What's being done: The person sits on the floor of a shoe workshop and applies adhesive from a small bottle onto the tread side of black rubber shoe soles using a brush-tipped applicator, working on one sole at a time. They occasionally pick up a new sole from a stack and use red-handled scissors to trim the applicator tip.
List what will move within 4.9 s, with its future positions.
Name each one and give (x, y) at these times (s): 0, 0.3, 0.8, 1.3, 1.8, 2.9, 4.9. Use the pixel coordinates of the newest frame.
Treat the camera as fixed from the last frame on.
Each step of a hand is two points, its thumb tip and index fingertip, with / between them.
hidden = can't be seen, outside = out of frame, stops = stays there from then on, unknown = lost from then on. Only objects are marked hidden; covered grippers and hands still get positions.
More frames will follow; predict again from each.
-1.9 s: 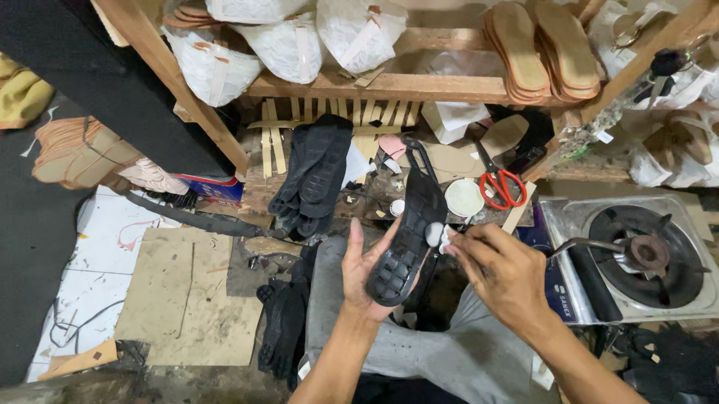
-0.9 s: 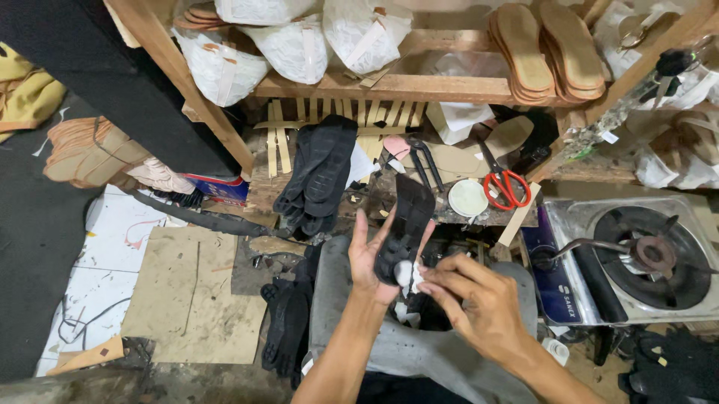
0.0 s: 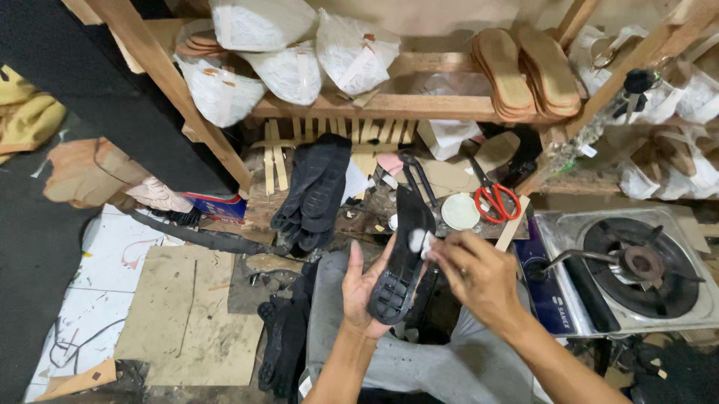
black rubber shoe sole: (402, 258) (382, 283) (388, 294) (364, 268) (365, 259) (377, 243) outside
applicator brush with yellow and red handle: (431, 246) (436, 277) (434, 259) (455, 252) (436, 267) (430, 264) outside
left hand: (350, 240)/(411, 224) (332, 254)/(400, 244) (348, 256)/(413, 256) (354, 242)/(378, 227) (356, 240)/(382, 226) (344, 227)/(387, 214) unknown
right hand: (432, 255)/(434, 244) (445, 289)/(444, 275) (430, 277)/(433, 267) (459, 258)/(451, 250) (437, 255)/(417, 259) (397, 275)/(412, 261) outside/(635, 396)

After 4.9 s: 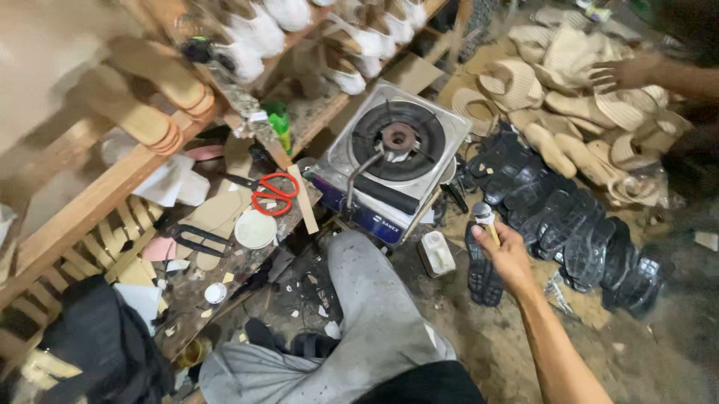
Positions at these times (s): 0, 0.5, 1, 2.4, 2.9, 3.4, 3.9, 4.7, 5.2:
applicator brush with yellow and red handle: (490, 228) (328, 206) (278, 218) (230, 355) (247, 344) (247, 354) (226, 344) (230, 347) (240, 345)
red-handled scissors: (263, 190) (263, 190) (263, 190) (264, 184) (271, 303) (274, 299) (292, 272) (297, 277) (285, 286)
right hand: (475, 226)/(470, 218) (327, 192)/(318, 196) (274, 207)/(269, 208) (268, 189)/(263, 173) (289, 309)/(261, 279) (297, 300)/(267, 274) (310, 277)/(290, 254) (311, 274)/(296, 257) (305, 285)/(287, 261)

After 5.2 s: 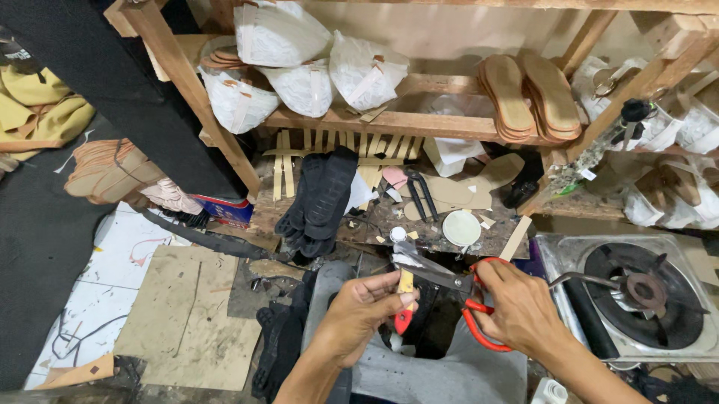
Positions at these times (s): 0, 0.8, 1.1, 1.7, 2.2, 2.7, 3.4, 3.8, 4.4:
applicator brush with yellow and red handle: (406, 285) (413, 290) (403, 281) (399, 274) (407, 282) (406, 282) (411, 277) (405, 269) (410, 273)
red-handled scissors: (463, 287) (457, 283) (454, 287) (464, 276) (453, 276) (448, 272) (446, 263) (448, 270) (443, 260)
left hand: (409, 297)/(416, 279) (410, 296)/(422, 289) (404, 285)/(414, 279) (395, 279)/(409, 269) (403, 289)/(416, 281) (395, 291)/(406, 273) (399, 280)/(413, 271) (395, 274)/(410, 266) (398, 277)/(409, 266)
right hand: (471, 302)/(481, 274) (463, 303)/(472, 264) (467, 297)/(474, 276) (465, 292)/(481, 262) (458, 289)/(466, 267) (453, 285)/(463, 257) (445, 284)/(459, 249) (451, 278)/(460, 261) (438, 281)/(453, 245)

